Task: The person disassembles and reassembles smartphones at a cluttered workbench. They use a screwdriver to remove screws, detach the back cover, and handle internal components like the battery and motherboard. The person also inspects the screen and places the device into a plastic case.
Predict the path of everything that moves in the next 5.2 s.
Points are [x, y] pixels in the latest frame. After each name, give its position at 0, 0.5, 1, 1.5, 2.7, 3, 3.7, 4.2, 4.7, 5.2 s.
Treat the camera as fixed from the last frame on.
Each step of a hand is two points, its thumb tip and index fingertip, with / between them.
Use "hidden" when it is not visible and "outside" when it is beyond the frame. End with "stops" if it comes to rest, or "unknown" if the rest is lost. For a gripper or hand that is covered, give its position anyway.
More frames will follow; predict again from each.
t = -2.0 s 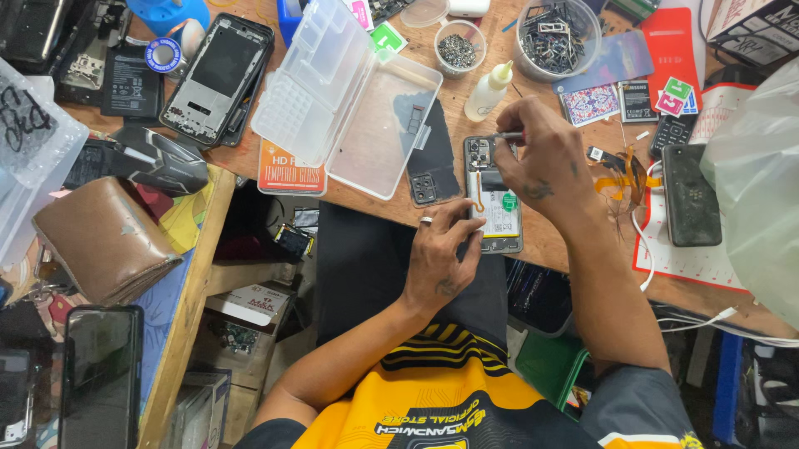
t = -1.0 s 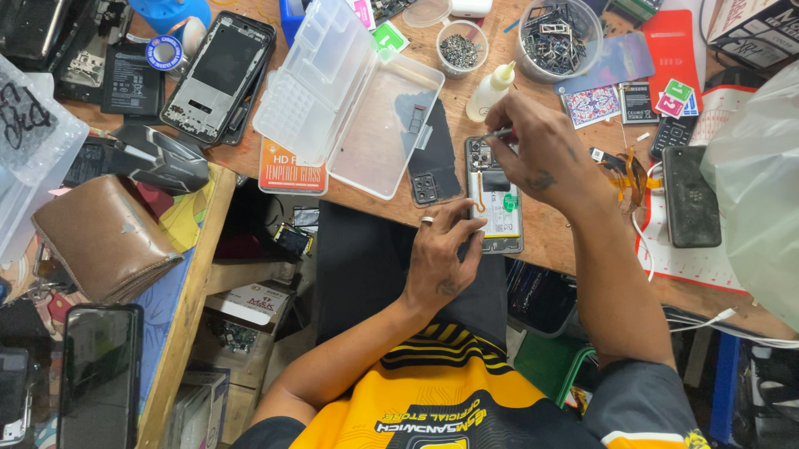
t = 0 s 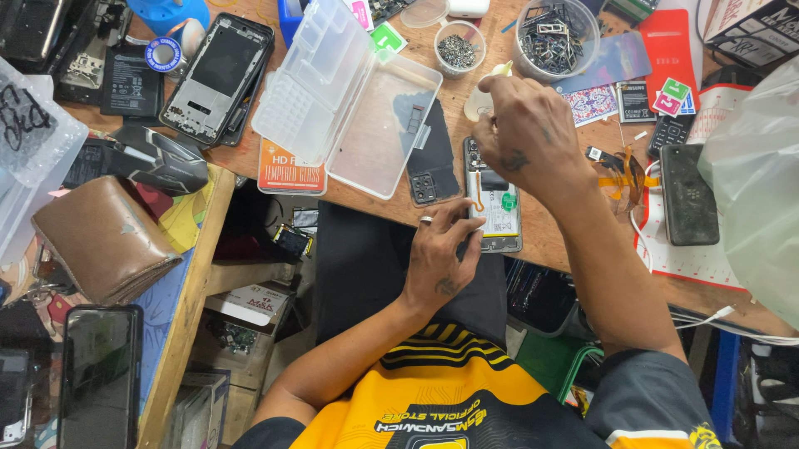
red-capped precision screwdriver: hidden hidden [459, 133] [459, 155] [455, 124] [479, 133] [554, 143] [565, 156] stops
clear hinged plastic box: [350, 102] [350, 102] [351, 104] [366, 97] [376, 104] [376, 106] [366, 107] [359, 106] stops
small black SIM tray: [415, 118] [415, 118] [415, 118] [422, 121] [423, 130] [425, 134] [427, 134] [386, 105] stops
left hand: [477, 237]/[480, 222] [478, 238]/[482, 220] [345, 175]/[311, 162] [320, 135]/[306, 131] [327, 143]/[310, 137] [325, 141]/[312, 135] [333, 144]/[276, 120] [471, 208]/[473, 200] [490, 220]/[497, 207] [486, 220]/[492, 209]
right hand: [483, 108]/[484, 88] [474, 128]/[485, 112] [438, 139]/[455, 122] [446, 162]/[464, 153] [444, 125]/[454, 112] [476, 132]/[489, 119] [535, 144]/[559, 136] [553, 159]/[578, 153] [556, 161]/[580, 159] [557, 162]/[580, 161]

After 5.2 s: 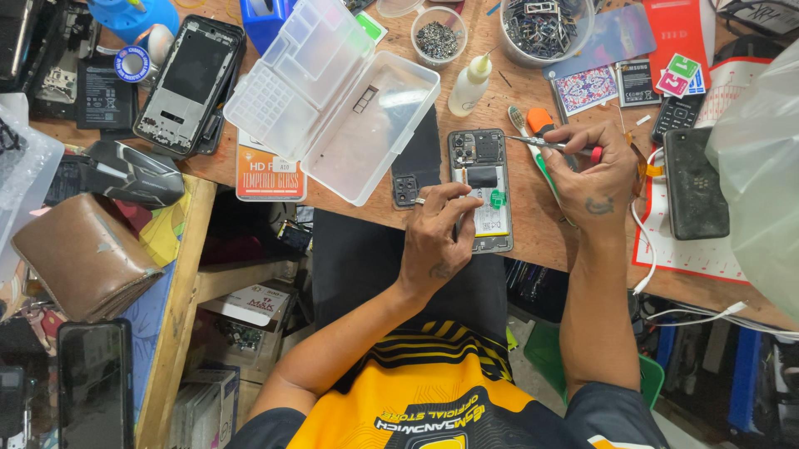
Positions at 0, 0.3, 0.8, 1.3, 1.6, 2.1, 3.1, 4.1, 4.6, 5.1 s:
red-capped precision screwdriver: [557, 146] [556, 146] [539, 129] [516, 118] [513, 120] [515, 116] [335, 150] [558, 160] stops
left hand: [472, 214]/[476, 203] [472, 215]/[476, 204] [473, 218]/[476, 206] [471, 215]/[475, 205] [471, 214]/[475, 205] [469, 213]/[474, 204] [468, 224]/[462, 222] [474, 218]/[476, 208] stops
right hand: [546, 148]/[570, 147] [547, 149]/[570, 147] [527, 123]/[542, 109] [496, 91]/[516, 84] [498, 93]/[515, 95] [493, 115]/[516, 93] [330, 159]/[340, 143] [548, 153]/[571, 157] stops

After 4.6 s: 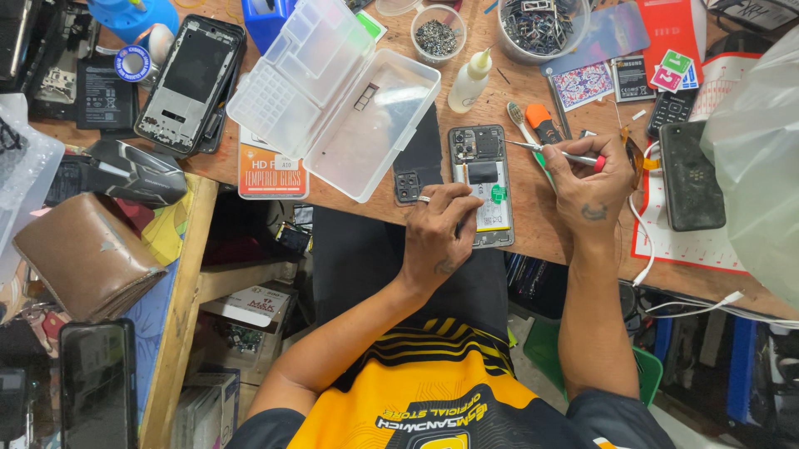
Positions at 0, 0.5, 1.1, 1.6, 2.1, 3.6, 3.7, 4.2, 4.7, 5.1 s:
opened smartphone body: [482, 185] [482, 185] [482, 185] [482, 185] [482, 185] [482, 185] [482, 185] [482, 185] [482, 187] [503, 171]
red-capped precision screwdriver: [559, 153] [560, 156] [538, 144] [495, 134] [486, 137] [537, 197] [546, 216] [536, 212] [550, 206] [550, 206]
left hand: [474, 214]/[476, 202] [474, 213]/[476, 204] [474, 215]/[476, 203] [471, 215]/[474, 203] [471, 215]/[475, 203] [449, 217]/[449, 187] [451, 220]/[447, 183] [453, 215]/[446, 177] [472, 206]/[454, 169] [482, 205]/[480, 167]
right hand: [549, 147]/[572, 149] [549, 149]/[570, 151] [534, 137]/[560, 119] [507, 102]/[526, 95] [499, 107]/[512, 104] [549, 168]/[548, 145] [549, 178]/[539, 154] [516, 200]/[523, 179] [499, 188]/[508, 180] [490, 228]/[521, 191]

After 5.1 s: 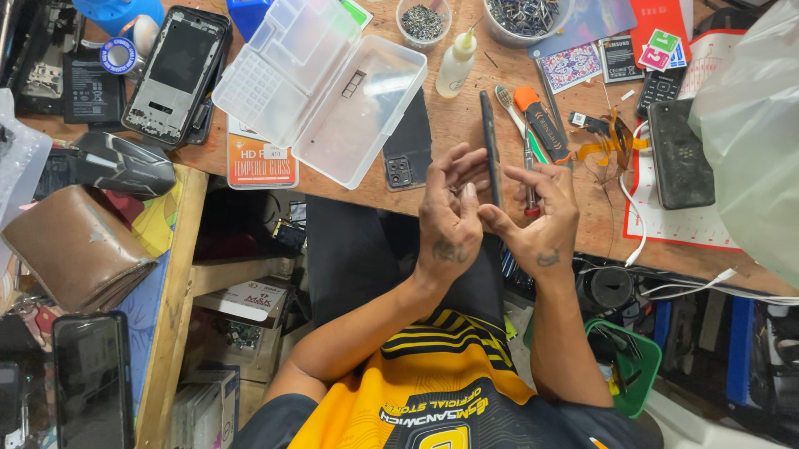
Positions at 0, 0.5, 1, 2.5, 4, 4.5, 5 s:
opened smartphone body: [491, 152] [517, 156] [511, 152] [490, 172] [480, 161] stops
red-capped precision screwdriver: [529, 172] [529, 172] [529, 172] [529, 172] [470, 167] [388, 136] [375, 127]
left hand: [471, 187]/[467, 149] [466, 187]/[473, 172] [483, 201]/[482, 174] [473, 196]/[464, 185] [380, 172]/[384, 160] [338, 167]/[335, 148] [277, 135]/[234, 121]
right hand: [479, 210]/[510, 172] [551, 180]/[549, 174] [560, 181]/[538, 171] [536, 198]/[533, 185] [492, 185]/[483, 153] [407, 166]/[380, 132] [397, 155]/[382, 146]

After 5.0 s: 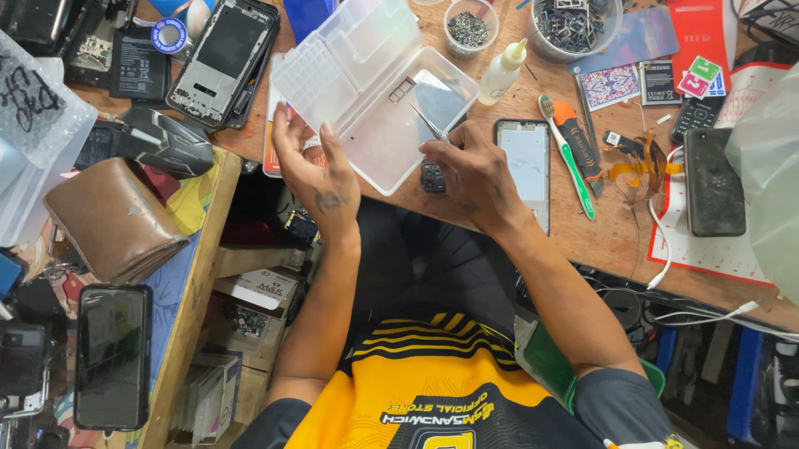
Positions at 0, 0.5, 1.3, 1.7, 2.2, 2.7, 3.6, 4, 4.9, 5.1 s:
opened smartphone body: [524, 175] [524, 175] [524, 175] [524, 175] [524, 175] [524, 175] [528, 183] [548, 200] [546, 209] [542, 212]
red-capped precision screwdriver: [436, 130] [466, 126] [479, 119] [483, 123] [488, 128] [494, 134] stops
small black SIM tray: [401, 91] [406, 96] [428, 127] [427, 124] [487, 145] [551, 167] [587, 154] [609, 145] [562, 146] [557, 148]
left hand: [327, 126]/[287, 107] [321, 124]/[312, 111] [319, 128]/[311, 111] [320, 134]/[311, 117] [309, 107]/[292, 92] [399, 158]/[363, 123] [514, 182]/[512, 173] [512, 212]/[516, 187] [510, 218]/[514, 194] [509, 220]/[516, 193]
right hand: [438, 158]/[426, 148] [459, 156]/[449, 135] [460, 141]/[465, 125] [415, 143]/[446, 118] [443, 139]/[467, 136] [557, 176]/[570, 181] [564, 197]/[577, 201] [621, 146]/[634, 122] [550, 165]/[570, 134] [542, 173]/[566, 135]

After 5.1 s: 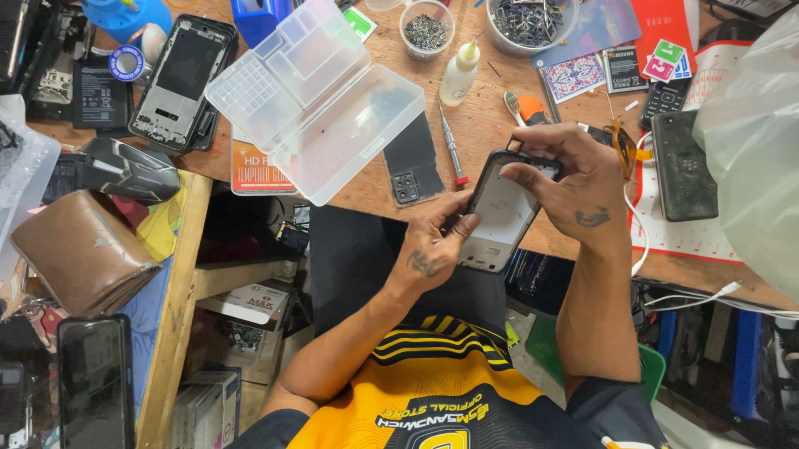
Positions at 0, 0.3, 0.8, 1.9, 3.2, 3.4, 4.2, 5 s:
opened smartphone body: [504, 211] [497, 215] [464, 241] [498, 172] [472, 173] stops
clear hinged plastic box: [316, 102] [316, 102] [316, 102] [316, 102] [326, 114] [327, 118] [364, 173] [339, 137]
left hand: [478, 220]/[483, 192] [473, 219]/[475, 192] [447, 198]/[451, 192] [363, 181]/[333, 164] [244, 189]/[183, 157] [270, 174]/[267, 138] [274, 180]/[276, 134] [352, 173]/[312, 123]
right hand: [502, 171]/[521, 131] [495, 170]/[505, 149] [420, 181]/[417, 146] [510, 173]/[535, 137] [406, 159]/[393, 131] [401, 159]/[392, 131] [386, 149]/[414, 105] [405, 153]/[397, 136]

